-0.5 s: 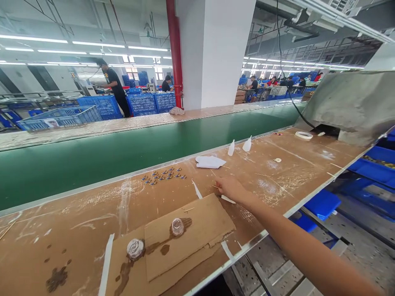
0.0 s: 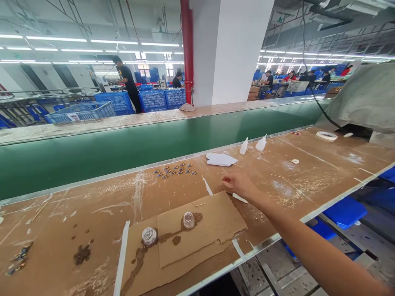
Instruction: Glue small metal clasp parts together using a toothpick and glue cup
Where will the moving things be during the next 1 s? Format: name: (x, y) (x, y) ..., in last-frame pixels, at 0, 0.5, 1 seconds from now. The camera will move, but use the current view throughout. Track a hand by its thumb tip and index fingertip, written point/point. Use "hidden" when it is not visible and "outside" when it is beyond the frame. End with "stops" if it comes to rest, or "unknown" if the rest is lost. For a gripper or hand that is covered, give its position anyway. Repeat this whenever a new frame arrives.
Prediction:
right hand: (225, 183)/(223, 187) (206, 205)/(206, 209) (203, 203)/(206, 208)

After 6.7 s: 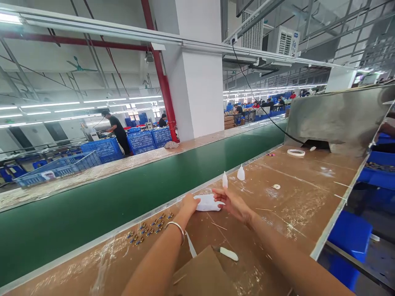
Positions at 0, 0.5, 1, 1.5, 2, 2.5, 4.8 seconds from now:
folded white paper: (208, 202) (212, 194) (202, 199) (200, 192) (199, 202) (200, 202) (202, 203)
left hand: (200, 198)/(196, 198) (203, 193)/(206, 194) (196, 188)/(201, 191) (195, 182)/(196, 181) (194, 189)/(191, 190) (194, 189)/(191, 190) outside
right hand: (222, 187)/(211, 192) (207, 187)/(207, 196) (220, 181)/(209, 191) (214, 185)/(212, 183) (212, 196)/(215, 201) (227, 198)/(229, 203) unknown

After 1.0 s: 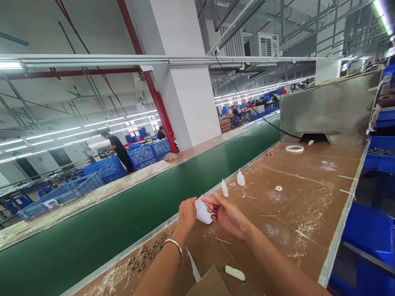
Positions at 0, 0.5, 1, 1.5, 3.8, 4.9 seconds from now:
folded white paper: (204, 211) (200, 204) (200, 214) (202, 214) stops
left hand: (193, 202)/(199, 205) (190, 196)/(192, 194) (191, 203)/(188, 205) (192, 203)/(190, 204) outside unknown
right hand: (213, 193)/(204, 205) (209, 197)/(209, 195) (209, 209)/(214, 214) (227, 208)/(229, 214) unknown

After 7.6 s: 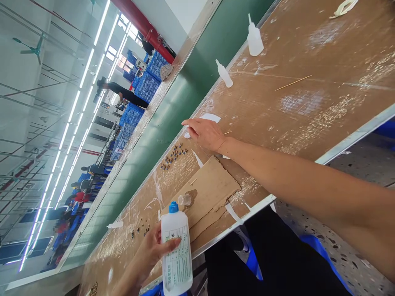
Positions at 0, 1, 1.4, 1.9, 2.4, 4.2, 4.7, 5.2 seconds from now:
large white bottle with blue cap: (176, 251) (174, 247) (172, 247) (170, 245) (169, 243) hidden hidden (154, 222)

